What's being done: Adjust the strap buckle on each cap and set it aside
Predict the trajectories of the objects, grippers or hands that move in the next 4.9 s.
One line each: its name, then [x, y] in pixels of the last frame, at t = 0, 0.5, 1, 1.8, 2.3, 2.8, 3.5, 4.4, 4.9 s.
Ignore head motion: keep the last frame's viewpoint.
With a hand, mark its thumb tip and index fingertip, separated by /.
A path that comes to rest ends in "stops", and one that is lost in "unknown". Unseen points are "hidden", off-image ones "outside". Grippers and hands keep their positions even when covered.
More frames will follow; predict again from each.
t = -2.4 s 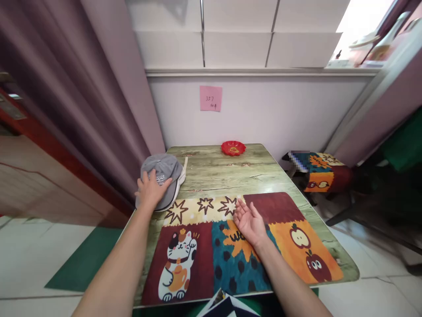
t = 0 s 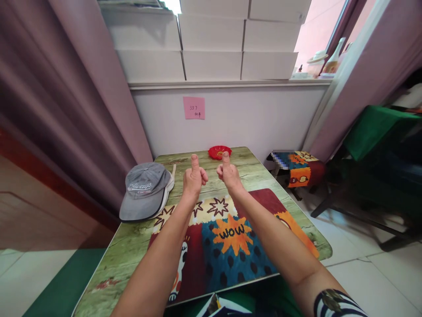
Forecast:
grey baseball cap with white lettering: [144, 190] [144, 190] [144, 190] [144, 190] [144, 187] [144, 173] [220, 171] [214, 180] [215, 185]

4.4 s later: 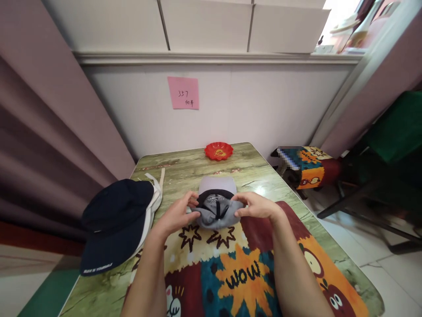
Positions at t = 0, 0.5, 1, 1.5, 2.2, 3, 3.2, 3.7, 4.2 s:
left hand: [198, 211]/[200, 200] [217, 217]/[219, 214] [206, 205]/[205, 202] [206, 194]/[206, 193] [215, 198]/[214, 193] [211, 195]/[212, 188] [210, 193]/[210, 188] [210, 196]/[209, 189] [214, 197]/[211, 190]
right hand: [234, 208]/[230, 202] [221, 203]/[220, 206] [221, 197]/[222, 199] [224, 187]/[223, 190] [215, 189]/[219, 195] [225, 180]/[222, 186] [225, 183]/[220, 190] [222, 188]/[222, 194] [216, 190]/[219, 199]

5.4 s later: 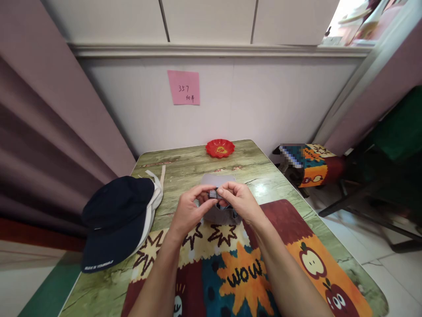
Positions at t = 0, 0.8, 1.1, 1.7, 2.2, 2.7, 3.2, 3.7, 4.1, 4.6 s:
left hand: [216, 199]/[215, 192] [208, 191]/[206, 198] [215, 194]/[212, 202] [212, 193]/[210, 192] [210, 197]/[206, 202] [208, 193]/[206, 198] [208, 193]/[208, 191] [215, 199]/[211, 195] stops
right hand: [217, 189]/[219, 195] [223, 206]/[221, 200] [212, 204]/[209, 192] [212, 203]/[212, 196] [234, 193]/[242, 210] [232, 182]/[231, 182] [215, 194]/[208, 191] [220, 190]/[219, 191] [220, 188]/[219, 194] [220, 189]/[223, 191]

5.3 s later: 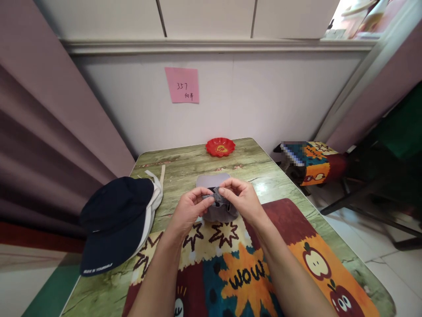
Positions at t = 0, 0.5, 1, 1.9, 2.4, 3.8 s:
left hand: [216, 198]/[212, 196] [217, 198]/[213, 196] [218, 198]/[214, 197] [221, 205]/[217, 198] [222, 203]/[218, 196] [213, 195]/[210, 196]
right hand: [219, 190]/[221, 191] [219, 194]/[222, 198] [220, 194]/[224, 197] [219, 197]/[222, 198] [220, 196]/[221, 198] [217, 196]/[212, 190]

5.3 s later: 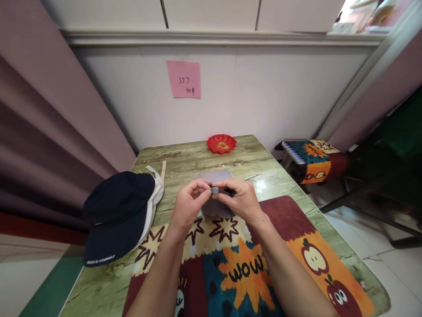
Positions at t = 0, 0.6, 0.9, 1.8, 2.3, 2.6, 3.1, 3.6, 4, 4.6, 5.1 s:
left hand: [213, 190]/[209, 194] [210, 191]/[206, 187] [212, 191]/[209, 192] [215, 195]/[213, 188] [214, 195]/[212, 189] [215, 196]/[213, 190] [217, 196]/[214, 190] [215, 196]/[211, 188] [215, 199]/[206, 194] [210, 195]/[209, 194] [213, 199]/[210, 198]
right hand: [216, 194]/[212, 187] [214, 194]/[211, 187] [218, 197]/[213, 188] [220, 189]/[220, 196] [218, 188]/[217, 193] [218, 188]/[217, 194] [217, 189]/[218, 196] [214, 189]/[213, 191] [212, 200]/[207, 189] [211, 198]/[210, 189] [221, 195]/[216, 181]

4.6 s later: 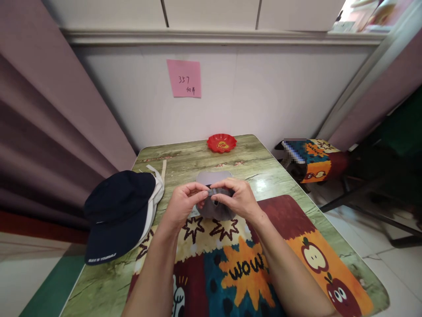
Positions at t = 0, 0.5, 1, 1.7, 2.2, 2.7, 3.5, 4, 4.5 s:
grey baseball cap with white lettering: [216, 195] [215, 196] [217, 197] [214, 209] [217, 203] [215, 202] [219, 197] [218, 198] [215, 198]
left hand: [211, 194]/[209, 192] [214, 198]/[210, 197] [204, 209]/[201, 207] [160, 182]/[189, 174] [169, 179]/[200, 170] [184, 179]/[201, 169] [181, 180]/[199, 166] [180, 180]/[197, 167] [183, 180]/[197, 169]
right hand: [211, 197]/[211, 188] [221, 194]/[216, 180] [235, 192]/[235, 194] [250, 177]/[225, 176] [243, 170]/[223, 170] [238, 172]/[222, 172] [243, 170]/[228, 166] [244, 170]/[228, 165] [244, 168]/[225, 164]

